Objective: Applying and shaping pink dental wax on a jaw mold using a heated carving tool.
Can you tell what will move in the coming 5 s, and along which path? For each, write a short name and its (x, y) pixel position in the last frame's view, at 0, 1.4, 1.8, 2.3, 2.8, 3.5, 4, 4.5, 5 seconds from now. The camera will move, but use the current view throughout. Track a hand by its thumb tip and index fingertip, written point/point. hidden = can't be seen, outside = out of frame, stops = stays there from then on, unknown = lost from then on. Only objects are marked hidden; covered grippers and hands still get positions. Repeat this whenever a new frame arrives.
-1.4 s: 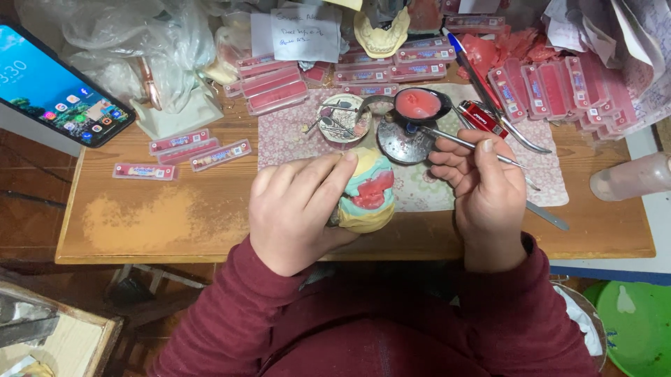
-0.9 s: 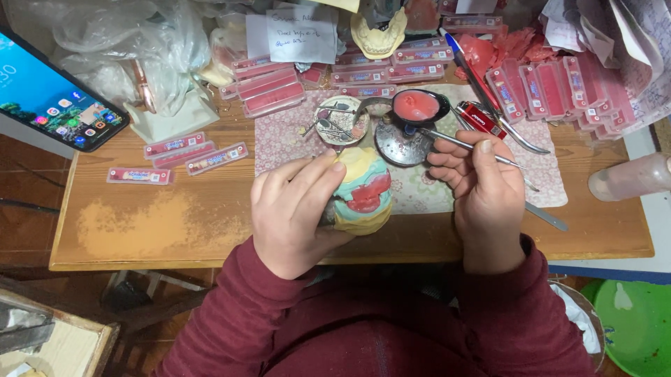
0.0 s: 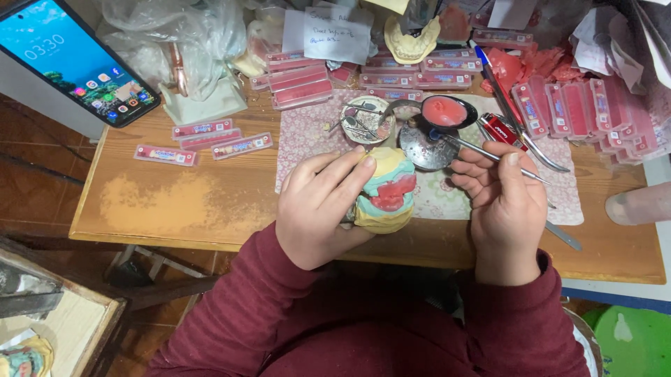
metal wax spatula with spoon tip: (496, 158) (503, 146) (503, 147) (504, 144) (462, 217) (537, 161) (510, 140) (484, 204) (484, 211)
right hand: (514, 154)/(491, 146) (528, 141)/(501, 136) (528, 142)/(501, 138) (536, 145)/(509, 136) (475, 215)/(457, 213) (548, 158)/(526, 161) (535, 132)/(510, 131) (504, 195)/(481, 199) (486, 206)/(479, 201)

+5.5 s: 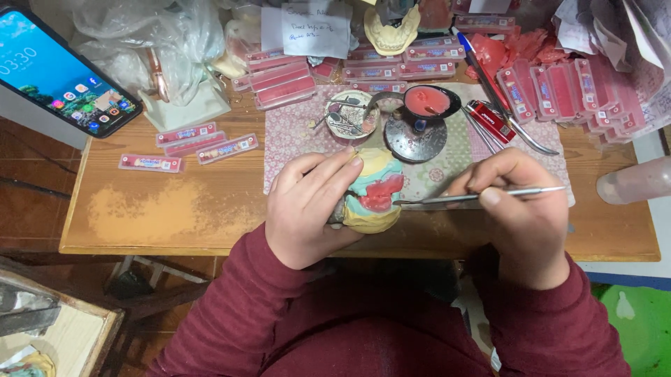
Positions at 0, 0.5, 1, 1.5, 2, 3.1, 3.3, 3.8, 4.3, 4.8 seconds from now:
dental jaw mold with pink wax: (372, 192) (373, 195) (376, 199) (378, 206) stops
metal wax spatula with spoon tip: (479, 196) (495, 130) (501, 130) (476, 187) (490, 204) (484, 197) (481, 211) (527, 210) (493, 130) (478, 188)
left hand: (357, 223)/(358, 162) (359, 228)/(352, 163) (357, 230)/(354, 165) (356, 241)/(361, 170) (357, 241)/(362, 170) (361, 231)/(360, 168) (361, 232)/(361, 168) (364, 233)/(358, 167) (361, 230)/(357, 168) (356, 243)/(363, 174)
right hand: (488, 190)/(481, 189) (523, 121)/(495, 121) (533, 126)/(501, 122) (503, 179)/(477, 187) (505, 202)/(488, 204) (521, 189)/(482, 196) (503, 214)/(471, 213) (554, 218)/(516, 203) (515, 121)/(486, 119) (501, 180)/(476, 189)

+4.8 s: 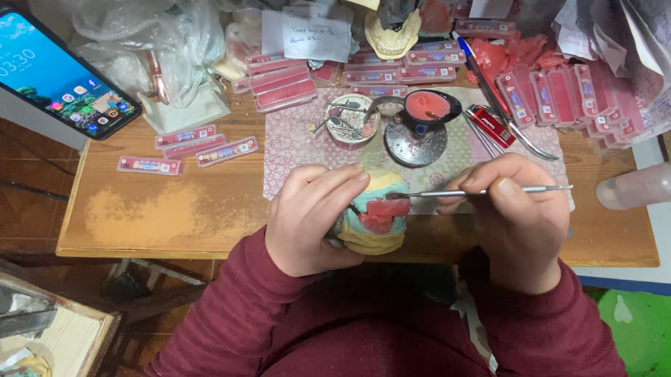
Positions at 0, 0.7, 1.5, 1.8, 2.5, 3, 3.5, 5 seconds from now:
dental jaw mold with pink wax: (375, 210) (373, 212) (371, 209) (371, 209) (371, 209) (374, 217) (372, 221) (376, 195)
metal wax spatula with spoon tip: (479, 192) (490, 216) (495, 219) (495, 218) (505, 134) (474, 209) (478, 227) (485, 147)
left hand: (357, 246)/(364, 177) (355, 247)/(361, 176) (356, 240)/(354, 174) (360, 236)/(352, 172) (345, 251)/(357, 175) (345, 251)/(380, 177) (345, 255)/(380, 182) (367, 230)/(368, 155)
right hand: (503, 184)/(477, 193) (508, 218)/(483, 218) (518, 227)/(488, 223) (519, 220)/(489, 216) (534, 130)/(500, 129) (499, 205)/(466, 210) (490, 231)/(465, 229) (498, 136)/(473, 131)

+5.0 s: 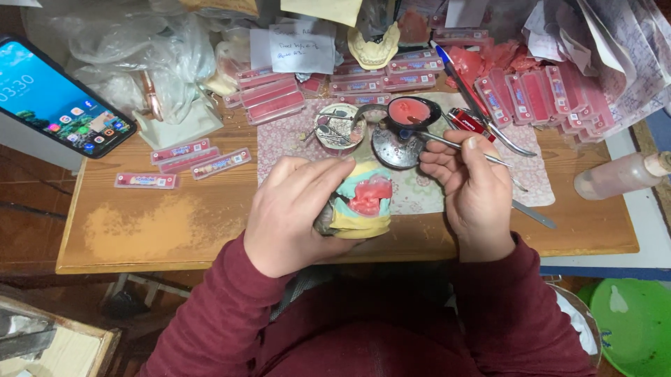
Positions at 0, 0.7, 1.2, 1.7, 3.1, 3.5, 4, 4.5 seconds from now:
metal wax spatula with spoon tip: (463, 149) (468, 150) (468, 150) (467, 151) (432, 197) (437, 196) (440, 192) (439, 200)
right hand: (475, 138)/(451, 135) (478, 140)/(456, 137) (479, 141)/(458, 137) (478, 142)/(457, 138) (444, 197)/(425, 199) (448, 193)/(429, 194) (455, 186)/(438, 189) (450, 197)/(431, 199)

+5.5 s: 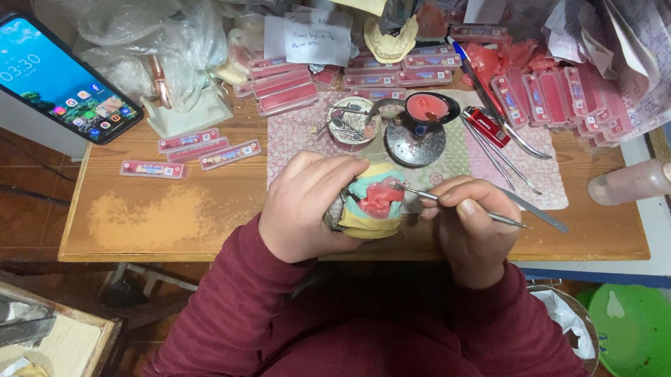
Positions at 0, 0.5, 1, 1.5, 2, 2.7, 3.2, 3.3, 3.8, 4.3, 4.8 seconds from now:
dental jaw mold with pink wax: (372, 200) (371, 199) (361, 204) (354, 209) (351, 215) (347, 218) (342, 209) (340, 209) (348, 216) (345, 210) (347, 210)
metal wax spatula with spoon tip: (461, 206) (465, 205) (505, 147) (501, 185) (434, 237) (435, 244) (411, 211) (411, 209) (417, 217) (497, 183) (490, 182)
left hand: (358, 232)/(363, 161) (358, 233)/(360, 161) (348, 235)/(353, 163) (343, 242)/(344, 170) (354, 245)/(326, 179) (353, 247)/(318, 184) (349, 237)/(309, 173) (348, 241)/(312, 176) (344, 250)/(333, 182) (342, 242)/(328, 175) (344, 241)/(333, 174)
right hand: (465, 204)/(448, 205) (468, 202)/(450, 203) (508, 142)/(499, 134) (495, 175)/(478, 166) (446, 249)/(414, 229) (450, 250)/(420, 233) (369, 255)/(394, 222) (361, 257)/(393, 225) (369, 258)/(403, 223) (493, 180)/(492, 170) (478, 171)/(480, 155)

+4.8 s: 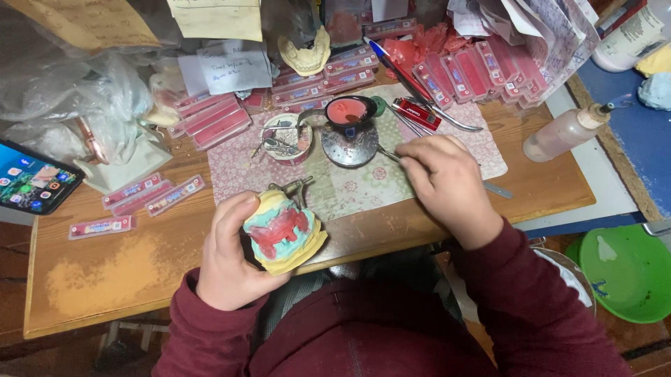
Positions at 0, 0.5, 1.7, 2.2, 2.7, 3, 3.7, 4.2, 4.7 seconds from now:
dental jaw mold with pink wax: (282, 229) (282, 231) (279, 231) (276, 235) (271, 234) (270, 236) (267, 239) (268, 238) (273, 238)
round metal alcohol burner: (349, 143) (347, 144) (350, 165) stops
thin metal carving tool: hidden hidden (426, 139) (444, 131) (398, 207) (389, 207) (380, 209) (391, 247) (386, 252)
left hand: (291, 259)/(253, 200) (294, 265)/(253, 203) (289, 260)/(248, 201) (286, 267)/(251, 206) (282, 265)/(245, 207) (281, 268)/(247, 211) (285, 263)/(251, 208) stops
right hand: (399, 163)/(398, 148) (339, 177)/(371, 126) (429, 145)/(431, 134) (451, 154)/(446, 128) (341, 221)/(346, 210) (333, 225)/(341, 214) (327, 225)/(336, 218) (326, 244)/(336, 239) (331, 247)/(345, 245)

